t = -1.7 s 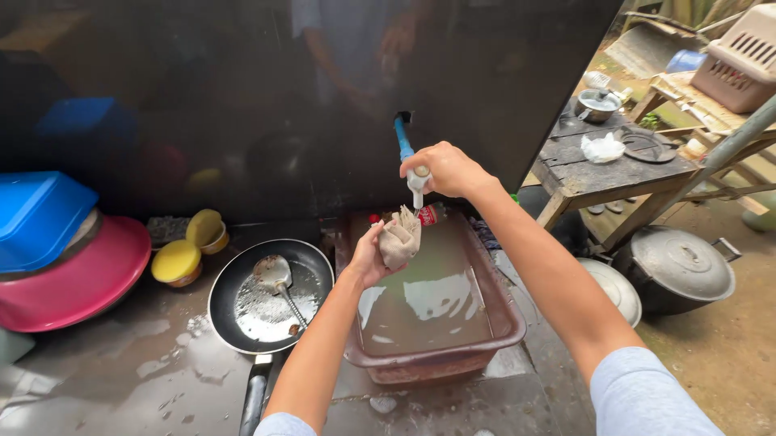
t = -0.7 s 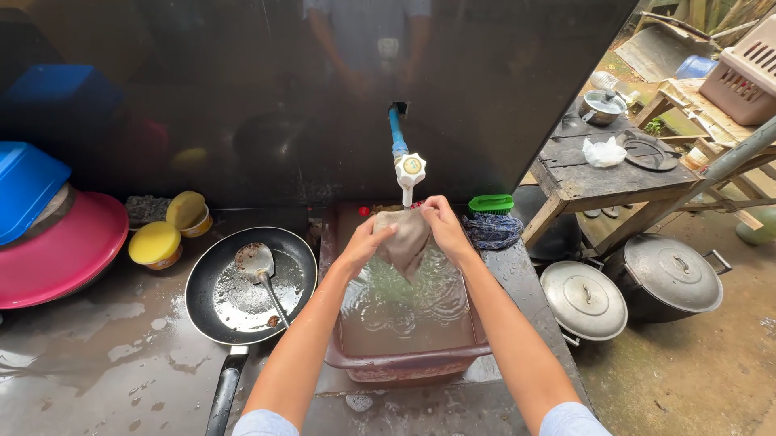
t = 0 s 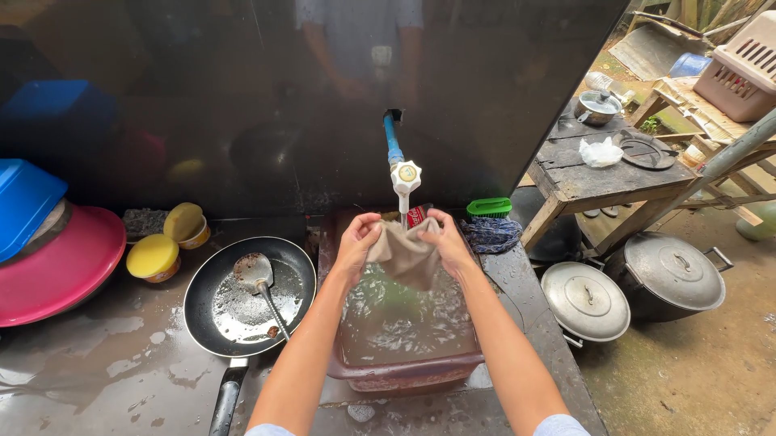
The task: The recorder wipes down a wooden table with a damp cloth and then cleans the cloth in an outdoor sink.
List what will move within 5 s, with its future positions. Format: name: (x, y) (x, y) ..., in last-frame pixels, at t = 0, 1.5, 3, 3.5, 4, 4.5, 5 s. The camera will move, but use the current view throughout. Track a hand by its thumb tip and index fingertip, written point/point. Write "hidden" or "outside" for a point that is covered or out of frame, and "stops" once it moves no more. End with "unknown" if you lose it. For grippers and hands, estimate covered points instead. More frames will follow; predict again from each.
beige cloth: (405, 252) (390, 287) (407, 251) (400, 257) (393, 262) (402, 264) (419, 235)
left hand: (383, 228)/(383, 221) (388, 229)/(397, 236) (396, 248)/(395, 238) (378, 229)/(392, 239) (383, 227)/(401, 237) (400, 230)/(410, 238) (395, 232)/(395, 241)
right hand: (420, 234)/(429, 212) (383, 228)/(387, 236) (400, 226)/(399, 231) (384, 234)/(391, 247) (403, 224)/(404, 236) (411, 220)/(413, 237) (428, 199)/(424, 207)

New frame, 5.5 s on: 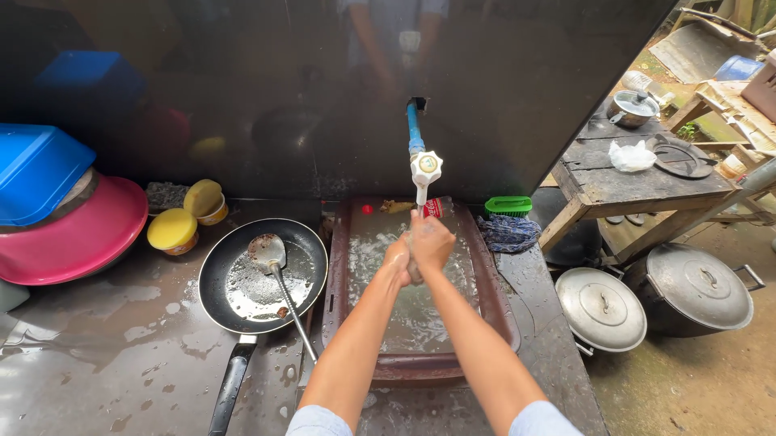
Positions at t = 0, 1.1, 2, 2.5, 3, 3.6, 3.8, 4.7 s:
beige cloth: (412, 264) (428, 229) (420, 235) (415, 233) (411, 236) (438, 255) (436, 258) hidden
left hand: (410, 226)/(420, 233) (432, 248)/(425, 221) (441, 237)/(429, 232) (433, 226)/(423, 223) (430, 229)/(418, 226) (464, 243)/(456, 253) (454, 235)/(446, 257) (398, 220)/(406, 234)
right hand: (416, 213)/(421, 228) (433, 216)/(428, 211) (401, 264)/(403, 257) (428, 205)/(447, 133) (394, 164)/(435, 162) (432, 277)/(423, 265) (415, 288)/(415, 275) (410, 263)/(412, 257)

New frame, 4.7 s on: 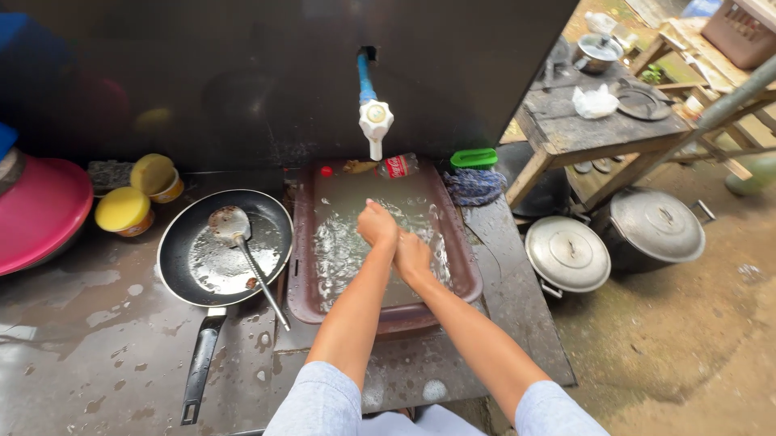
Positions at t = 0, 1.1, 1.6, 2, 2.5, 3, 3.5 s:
white tap knob: (376, 115) (376, 115) (410, 128) (411, 126) (402, 133) (391, 133) (390, 132)
black frying pan: (226, 247) (226, 247) (244, 266) (231, 262) (286, 227) (375, 263) (361, 279)
metal spatula: (239, 240) (239, 240) (239, 240) (239, 261) (300, 228) (385, 263) (372, 279)
left hand: (374, 196)/(383, 209) (332, 292)/(333, 273) (244, 367)/(217, 366) (227, 354)/(220, 362) (248, 334)/(235, 337) (312, 345)/(298, 350) (290, 362)/(274, 370)
right hand: (390, 240)/(391, 234) (488, 299)/(494, 253) (386, 146)/(411, 111) (391, 148)/(415, 119) (404, 160)/(392, 120) (400, 150)/(376, 134) (399, 152)/(374, 134)

